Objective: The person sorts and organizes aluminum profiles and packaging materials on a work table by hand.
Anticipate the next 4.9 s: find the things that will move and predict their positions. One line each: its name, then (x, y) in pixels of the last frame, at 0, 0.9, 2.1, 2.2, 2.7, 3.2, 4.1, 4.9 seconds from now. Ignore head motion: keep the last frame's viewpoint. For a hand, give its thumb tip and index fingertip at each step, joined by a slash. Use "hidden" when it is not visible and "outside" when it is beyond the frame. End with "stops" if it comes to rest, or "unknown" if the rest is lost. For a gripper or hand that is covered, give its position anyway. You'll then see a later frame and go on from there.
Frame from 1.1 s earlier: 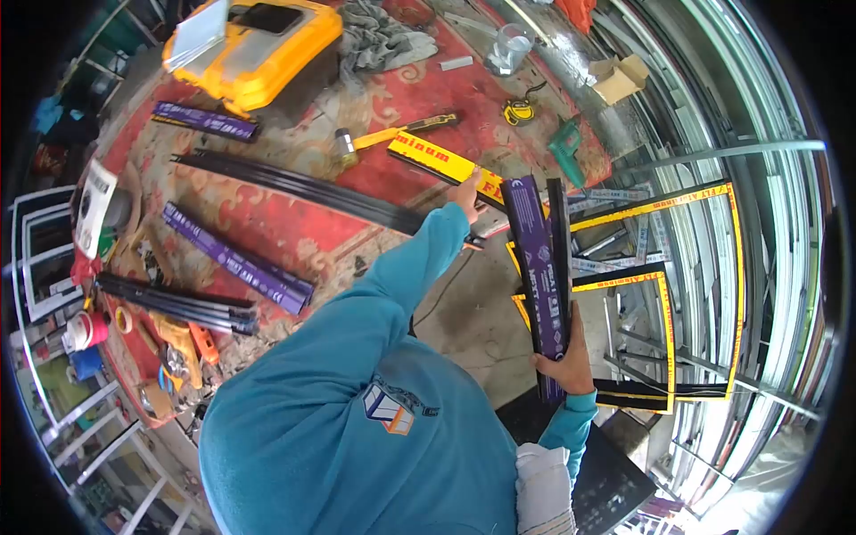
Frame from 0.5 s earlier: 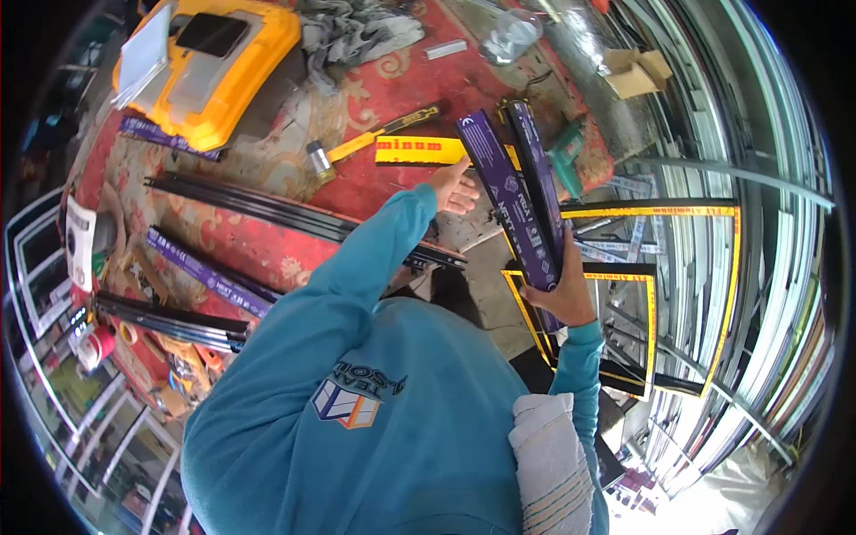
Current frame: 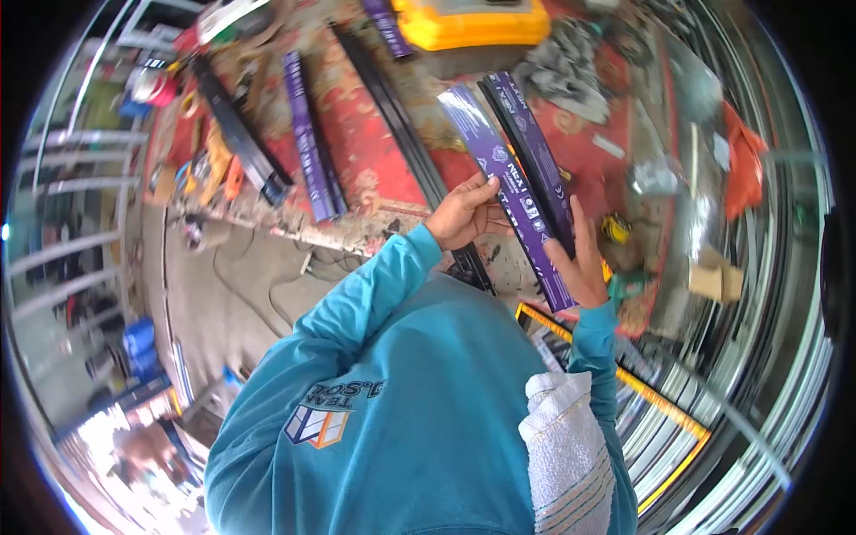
bundle of purple-wrapped black aluminum profiles: (519, 181) (477, 212) (420, 205) (412, 202) (342, 167) (332, 167) (372, 175) (372, 175)
yellow-wrapped aluminum profiles with red lettering: (601, 263) (601, 263) (601, 263) (601, 263) (601, 263) (601, 263) (601, 263) (568, 208)
left hand: (493, 178)/(515, 180) (418, 211)/(428, 231) (354, 211)/(398, 208) (347, 210)/(391, 207) (334, 202)/(334, 192) (325, 195)/(333, 195) (324, 277)/(321, 273) (323, 236)/(324, 230)
right hand: (547, 246)/(579, 198) (543, 284)/(564, 253) (413, 270)/(428, 237) (406, 265)/(417, 234) (339, 247)/(340, 207) (350, 247)/(364, 212) (483, 198)/(501, 175) (581, 260)/(607, 235)

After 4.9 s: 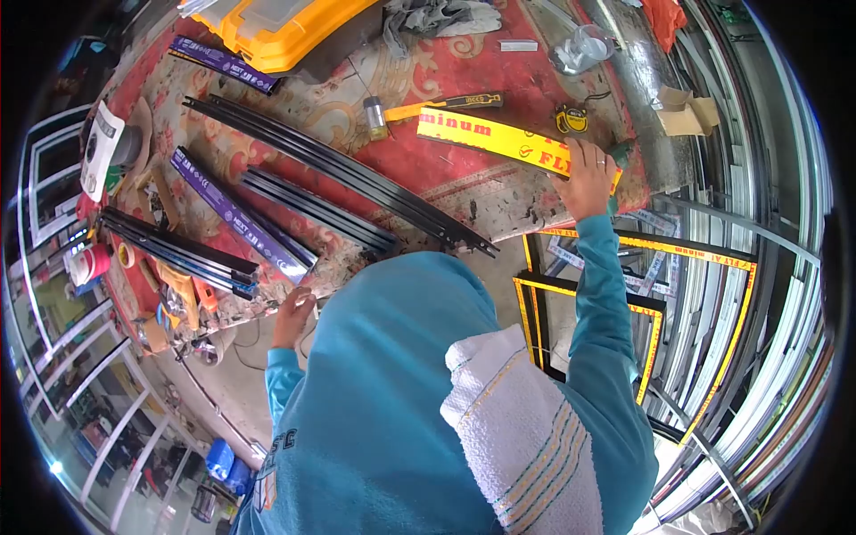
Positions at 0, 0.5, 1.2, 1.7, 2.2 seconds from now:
yellow-wrapped aluminum profiles with red lettering: (519, 143) (527, 109) (517, 147) (511, 155) (503, 169)
left hand: (311, 297)/(308, 289) (313, 304)/(311, 299) (314, 309)/(310, 301) (321, 315)/(315, 306) (327, 321)/(324, 313)
right hand: (557, 176)/(569, 140) (557, 164)/(567, 140) (553, 183)/(548, 172) (546, 174)/(542, 140) (523, 193)/(547, 142)

